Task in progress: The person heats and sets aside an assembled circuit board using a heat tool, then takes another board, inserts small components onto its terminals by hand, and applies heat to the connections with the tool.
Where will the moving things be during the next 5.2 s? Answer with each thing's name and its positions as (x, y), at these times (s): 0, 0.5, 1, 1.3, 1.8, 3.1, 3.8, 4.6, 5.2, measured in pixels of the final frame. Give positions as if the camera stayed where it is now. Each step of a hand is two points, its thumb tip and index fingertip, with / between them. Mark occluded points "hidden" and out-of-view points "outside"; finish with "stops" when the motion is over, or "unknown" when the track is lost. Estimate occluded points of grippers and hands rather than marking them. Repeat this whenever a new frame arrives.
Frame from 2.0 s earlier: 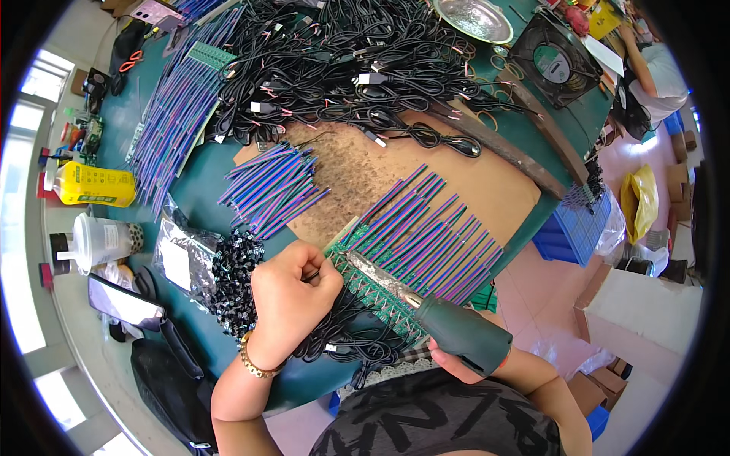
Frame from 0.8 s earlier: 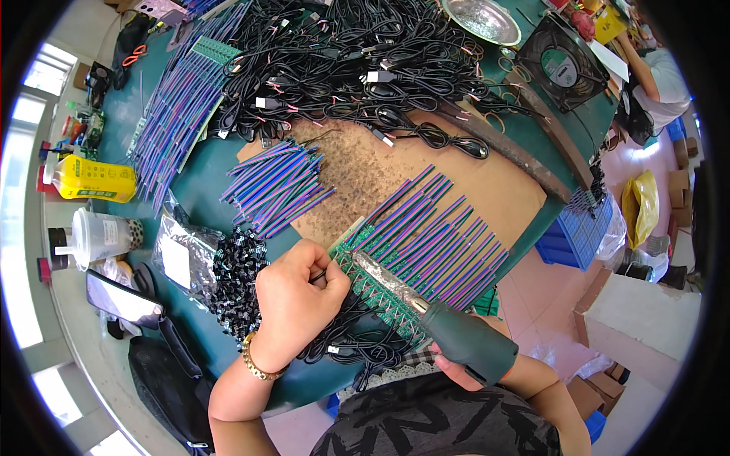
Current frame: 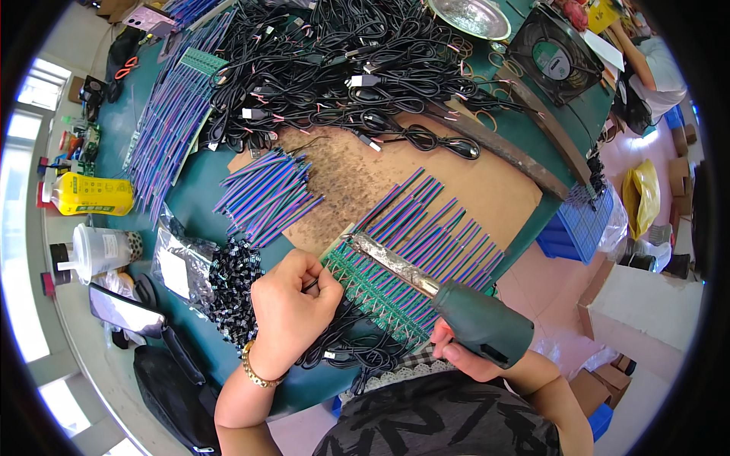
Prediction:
green soldering gun: (456, 304) (447, 321) (436, 322) (452, 312) (511, 265) (505, 204) (509, 205) (523, 212) (532, 232)
circuit board with ribbon wires and black cables: (379, 294) (381, 296) (380, 294) (378, 295) (375, 296) (379, 323) (373, 308) (154, 342) (259, 431)
left hand: (319, 270)/(314, 274) (321, 267)/(311, 272) (322, 267)/(314, 271) (319, 269)/(311, 272) (316, 265)/(309, 270) (391, 355)/(405, 338) (380, 352)/(379, 347) (106, 369)/(116, 340) (242, 418)/(242, 416)
right hand: (439, 350)/(434, 337) (435, 356)/(431, 336) (437, 362)/(431, 346) (441, 356)/(438, 344) (478, 322)/(471, 294) (485, 245)/(473, 225) (483, 246)/(473, 227) (500, 244)/(491, 220) (511, 248)/(501, 216)

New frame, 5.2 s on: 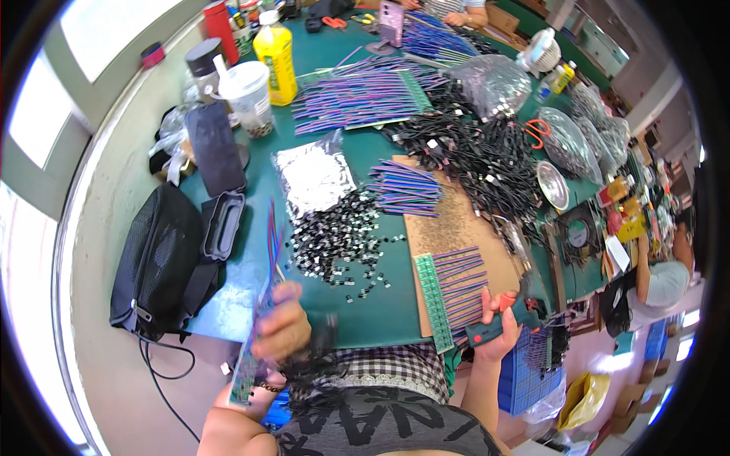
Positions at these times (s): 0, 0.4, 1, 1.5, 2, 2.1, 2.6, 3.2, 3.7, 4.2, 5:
green soldering gun: (522, 306) (530, 310) (503, 263) (496, 259) (490, 265) (480, 261) (480, 262) (479, 259) (458, 252) (557, 307) (549, 286)
circuit board with ribbon wires and black cables: (262, 325) (286, 398) (260, 433) (269, 455) hidden hidden hidden hidden hidden hidden hidden
green circuit board with ribbon wires: (440, 301) (440, 301) (440, 301) (440, 301) (440, 301) (440, 301) (440, 301) (440, 301) (440, 301) (434, 291) (423, 289)
left hand: (255, 304)/(267, 299) (255, 395)/(284, 390) outside/(268, 446) outside (314, 416)/(317, 399) (291, 434)/(298, 428) outside (380, 247)/(380, 235) (379, 237)/(379, 234) (389, 281)/(421, 276) (397, 299)/(418, 284)
right hand: (507, 309)/(509, 290) (528, 307)/(520, 293) (500, 258)/(484, 251) (493, 253)/(478, 248) (482, 273)/(474, 254) (470, 278)/(467, 257) (459, 290)/(456, 269) (455, 285)/(454, 267) (437, 272)/(436, 260) (526, 306)/(536, 287) (536, 299)/(561, 282)

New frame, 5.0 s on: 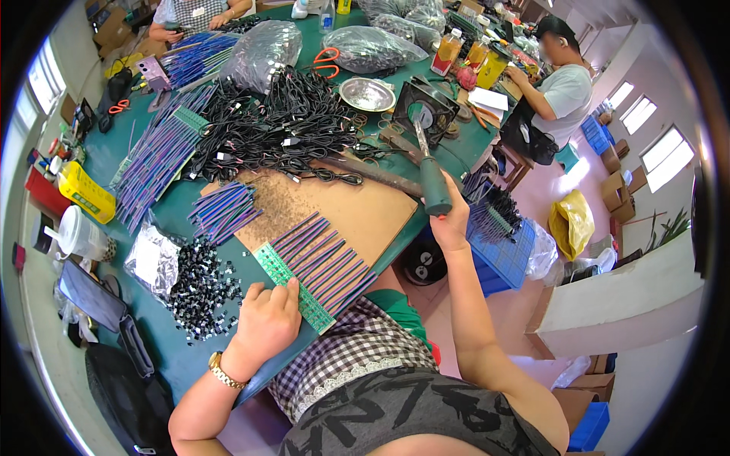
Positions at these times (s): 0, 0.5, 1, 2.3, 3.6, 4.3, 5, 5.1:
green soldering gun: (432, 180) (494, 205) (489, 247) (416, 270) (384, 266) (375, 231) (357, 272) (359, 270)
long flat metal bar: (376, 174) (388, 202) (395, 230) (335, 262) (314, 236) stops
left hand: (291, 304)/(296, 279) (296, 305)/(299, 280) (296, 280)/(307, 267) (348, 257)/(348, 250) (250, 267)/(248, 261) (254, 268)/(252, 262) (253, 279)/(254, 268) (250, 276)/(252, 266)
right hand: (431, 200)/(439, 169) (441, 227)/(466, 207) (447, 265)/(462, 258) (368, 294)/(392, 265) (359, 307)/(359, 278) (353, 273)/(350, 244) (344, 315)/(336, 292) (341, 316)/(334, 293)

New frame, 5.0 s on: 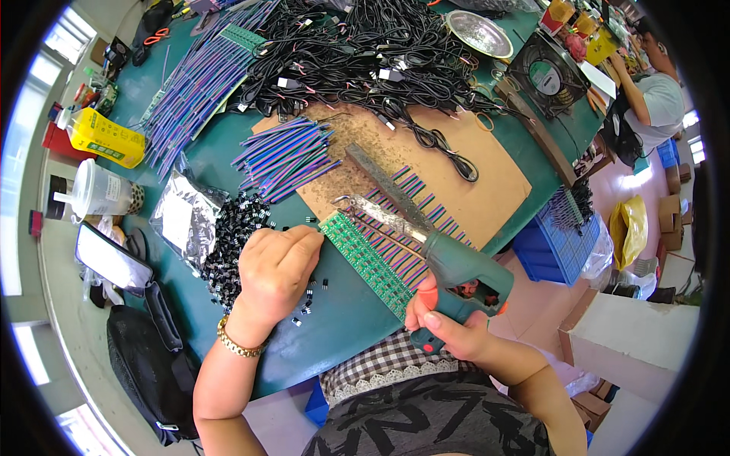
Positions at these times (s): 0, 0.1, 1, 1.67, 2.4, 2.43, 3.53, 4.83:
green soldering gun: (454, 264) (457, 264) (495, 279) (489, 291) (496, 339) (496, 339) (467, 373) (487, 354)
left hand: (315, 248)/(319, 239) (312, 244)/(318, 236) (410, 380)/(425, 367) (393, 333)/(400, 336) (378, 315)/(393, 311) (377, 316)/(392, 312) (378, 320)/(385, 315) (312, 287)/(316, 277)
right hand: (426, 318)/(422, 284) (423, 318)/(419, 285) (462, 329)/(457, 292) (452, 335)/(455, 298) (458, 360)/(467, 340) (457, 360)/(465, 342) (454, 387)/(452, 380) (457, 368)/(461, 368)

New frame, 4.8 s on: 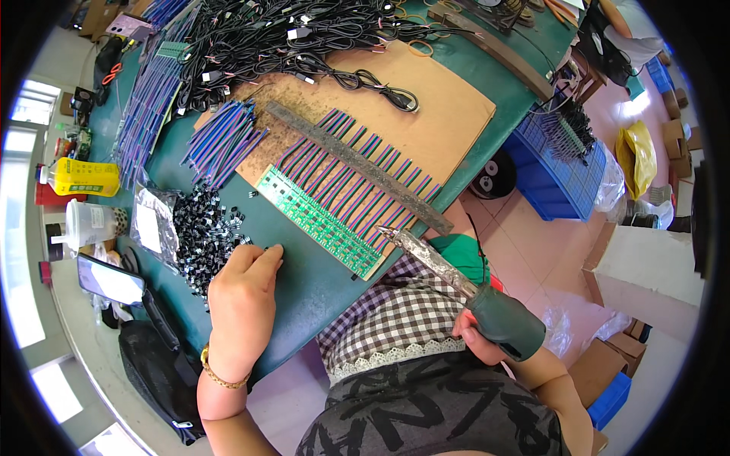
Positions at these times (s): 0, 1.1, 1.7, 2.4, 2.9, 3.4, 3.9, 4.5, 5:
green soldering gun: (490, 310) (472, 330) (464, 334) (476, 335) (479, 314) (468, 317) (466, 317) (463, 321) (456, 329)
left hand: (273, 262)/(273, 251) (340, 283)/(345, 269) (339, 282)/(341, 269) (341, 280)/(342, 267) (282, 267)/(281, 249) (280, 260)/(281, 256) (338, 274)/(343, 259) (329, 277)/(339, 266) (328, 277)/(337, 267)
right hand: (457, 329)/(463, 329) (457, 349)/(453, 340) (450, 350)/(450, 339) (453, 348)/(462, 342) (457, 329)/(460, 330) (452, 330)/(452, 329) (443, 338)/(440, 323) (447, 338)/(445, 333) (441, 345)/(444, 335)

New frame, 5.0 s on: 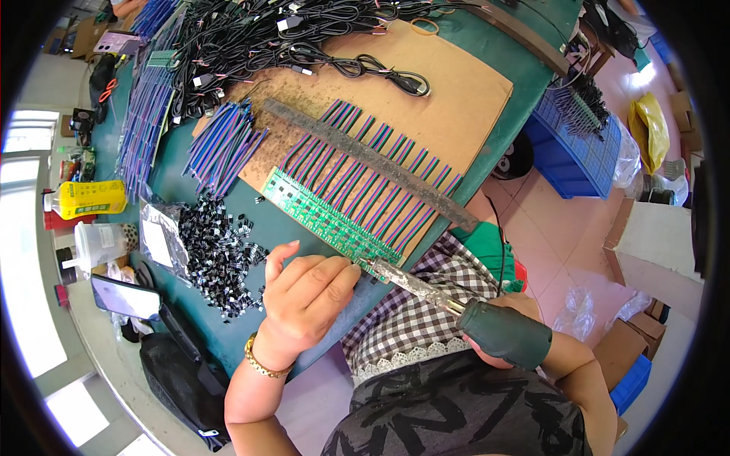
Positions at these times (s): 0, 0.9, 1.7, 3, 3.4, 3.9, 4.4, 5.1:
green soldering gun: (481, 323) (490, 326) (516, 298) (490, 302) (484, 296) (487, 301) (487, 313) (481, 323)
small black component: hidden hidden hidden hidden (314, 249) (350, 252) (349, 258) (350, 259)
left hand: (346, 280)/(354, 271) (349, 279)/(353, 267) (258, 209)/(254, 196) (280, 262)/(275, 247) (304, 254)/(302, 250) (342, 275)/(348, 255) (341, 273)/(345, 262) (338, 272)/(344, 263)
right hand: (466, 340)/(469, 330) (477, 336)/(477, 327) (478, 326)/(477, 321) (470, 317)/(475, 318) (464, 336)/(456, 306) (465, 325)/(463, 315) (464, 329)/(458, 317) (467, 339)/(464, 328)

